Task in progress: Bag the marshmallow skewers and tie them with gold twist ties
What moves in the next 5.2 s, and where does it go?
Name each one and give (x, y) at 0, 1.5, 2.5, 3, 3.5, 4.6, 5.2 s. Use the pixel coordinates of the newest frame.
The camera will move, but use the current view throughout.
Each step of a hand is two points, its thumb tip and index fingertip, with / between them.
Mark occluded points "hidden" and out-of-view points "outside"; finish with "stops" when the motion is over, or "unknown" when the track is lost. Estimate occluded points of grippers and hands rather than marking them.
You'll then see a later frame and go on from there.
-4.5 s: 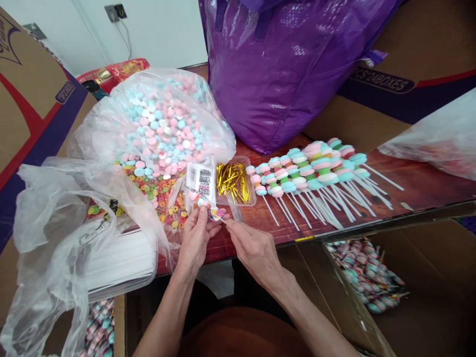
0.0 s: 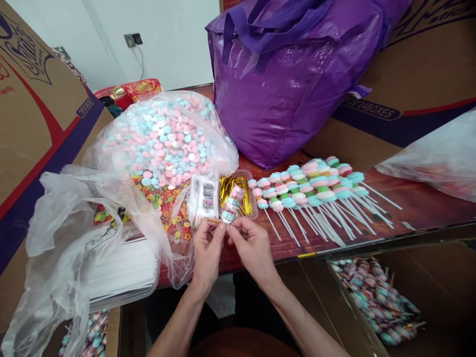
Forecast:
pastel marshmallow skewer: (233, 202) (228, 205) (256, 223) hidden hidden hidden hidden
clear printed candy bag: (234, 200) (228, 204) (254, 221) hidden hidden hidden hidden
gold twist tie: (225, 224) (226, 228) (269, 254) hidden hidden hidden hidden
pastel marshmallow skewer: hidden hidden hidden hidden hidden (277, 195) (259, 235)
clear printed candy bag: hidden hidden (207, 199) (209, 202) (227, 220) stops
right hand: (224, 225)/(229, 235) (235, 235)/(222, 232) (279, 260)/(274, 265) (373, 253)/(378, 255) (239, 231)/(236, 235) (293, 219)/(286, 219) (298, 256)/(289, 255)

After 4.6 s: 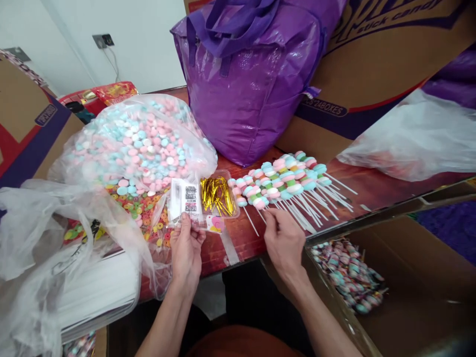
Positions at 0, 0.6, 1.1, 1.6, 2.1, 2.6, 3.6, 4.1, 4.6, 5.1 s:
pastel marshmallow skewer: (252, 192) (236, 233) (221, 232) (202, 227) (201, 228) (198, 228) (198, 228) (197, 231) (196, 228) (194, 227)
clear printed candy bag: (199, 223) (201, 220) (200, 224) (195, 221) (194, 222) (192, 223) (192, 222) (191, 224) (189, 222) (187, 221)
left hand: (186, 211)/(190, 221) (186, 209)/(188, 214) (188, 214)/(191, 215) (206, 221)/(207, 221) (195, 218)/(198, 219) (195, 218)/(200, 221) (191, 219)/(201, 223) (192, 219)/(195, 222) (201, 225)/(204, 228) (200, 222)/(201, 226)
right hand: (268, 214)/(262, 215) (271, 249)/(263, 249) (252, 248)/(245, 250) (226, 242)/(222, 252) (220, 248)/(220, 261) (218, 248)/(218, 261) (216, 250)/(216, 265) (212, 253)/(211, 265) (210, 246)/(208, 257) (213, 252)/(205, 254)

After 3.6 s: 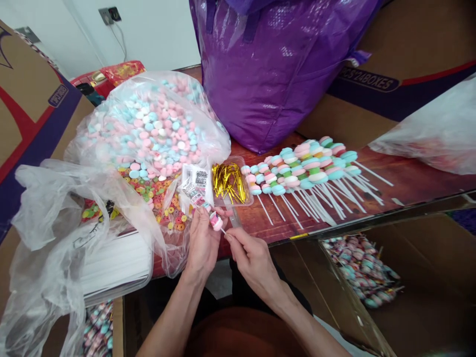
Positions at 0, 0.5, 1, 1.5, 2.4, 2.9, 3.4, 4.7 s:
pastel marshmallow skewer: (210, 213) (210, 217) (209, 213) (207, 212) (207, 213) (204, 206) (201, 201) (182, 200)
clear printed candy bag: (205, 206) (204, 209) (204, 207) (201, 205) (200, 208) (202, 204) (199, 200) (179, 197)
left hand: (204, 204)/(214, 209) (205, 204)/(208, 208) (215, 210)/(218, 214) (214, 207)/(214, 212) (204, 201)/(209, 208) (216, 211)/(221, 209) (220, 214)/(224, 210) (194, 214)/(197, 215)
right hand: (229, 236)/(228, 250) (225, 238)/(223, 250) (223, 232)/(221, 243) (226, 238)/(217, 239) (234, 229)/(232, 242) (226, 228)/(217, 229) (223, 232)/(220, 244) (209, 221)/(210, 237)

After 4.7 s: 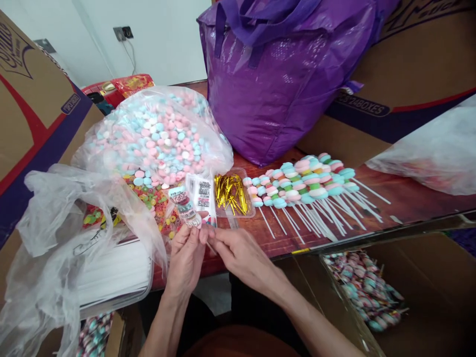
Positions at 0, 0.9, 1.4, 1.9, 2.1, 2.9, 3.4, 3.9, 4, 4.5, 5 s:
pastel marshmallow skewer: (186, 209) (201, 197) (205, 200) (226, 202) (229, 201) (229, 209) (229, 205) (223, 204) (223, 203) (229, 224) (254, 228)
clear printed candy bag: (184, 206) (201, 195) (205, 197) (226, 200) (230, 199) (229, 207) (230, 203) (223, 203) (223, 202) (229, 222) (253, 226)
gold twist tie: hidden (228, 189) (220, 218) (213, 225) (216, 224) (221, 238) (226, 231) (228, 238) (227, 238) (240, 238) (266, 266)
left hand: (199, 225)/(201, 225) (207, 213)/(202, 220) (212, 219)/(207, 220) (218, 224)/(216, 226) (223, 227)/(222, 224) (223, 233)/(220, 236) (226, 229)/(224, 231) (224, 231)/(219, 230) (225, 232)/(219, 229) (208, 229)/(228, 255) (260, 250)/(262, 262)
right hand: (212, 232)/(213, 249) (228, 194)/(231, 188) (219, 227)/(220, 226) (223, 232)/(229, 235) (224, 230)/(232, 235) (223, 235)/(221, 234) (228, 229)/(231, 238) (231, 235)/(217, 232) (229, 235)/(216, 232) (233, 236)/(227, 241) (271, 275)/(270, 294)

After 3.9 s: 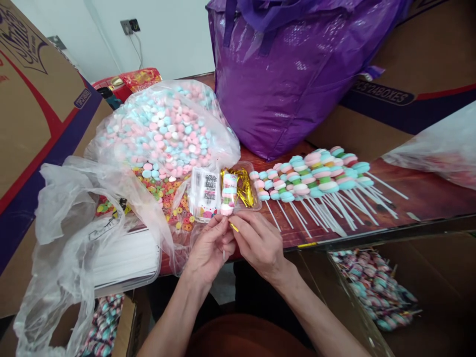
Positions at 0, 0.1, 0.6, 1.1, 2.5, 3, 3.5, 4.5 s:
pastel marshmallow skewer: (228, 194) (228, 194) (235, 213) (260, 219) hidden hidden hidden hidden
clear printed candy bag: (228, 193) (228, 193) (235, 211) (259, 217) hidden hidden hidden hidden
gold twist tie: (234, 227) (232, 228) (246, 227) (271, 254) hidden hidden hidden hidden
pastel marshmallow skewer: (260, 185) (260, 185) (260, 185) (260, 185) (260, 185) (260, 185) (260, 185) (272, 180)
clear printed candy bag: hidden hidden hidden hidden (208, 219) (206, 221) (204, 223) (205, 205)
left hand: (230, 220)/(224, 220) (231, 221)/(224, 220) (214, 217)/(233, 243) (265, 239)/(267, 251) (211, 209)/(212, 207) unknown
right hand: (236, 225)/(222, 221) (234, 224)/(221, 222) (239, 225)/(233, 229) (276, 263)/(274, 282) (232, 220)/(230, 227) unknown

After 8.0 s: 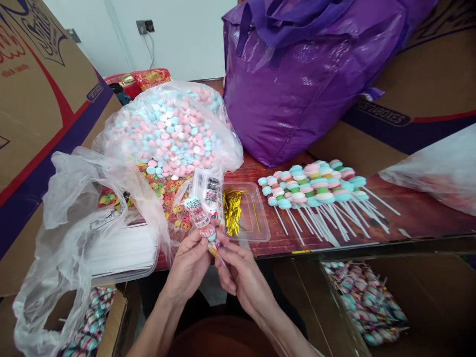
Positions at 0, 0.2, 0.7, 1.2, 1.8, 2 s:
pastel marshmallow skewer: (205, 226) (198, 209) (194, 205) (196, 200) (206, 195) (212, 197)
clear printed candy bag: (202, 221) (197, 206) (193, 202) (196, 197) (206, 193) (213, 195)
gold twist tie: hidden hidden hidden (230, 181) (222, 192) (205, 217)
clear tray of gold twist ties: (245, 211) (245, 211) (245, 190) (236, 186) stops
left hand: (213, 238)/(217, 232) (203, 227)/(201, 233) (203, 224)/(199, 226) (200, 220)/(197, 230) (207, 213)/(199, 214) (213, 217)/(205, 217)
right hand: (217, 245)/(217, 263) (224, 251)/(227, 268) (239, 216)/(242, 230) (236, 183)/(232, 184) (229, 203)/(227, 203) (214, 222)/(216, 227)

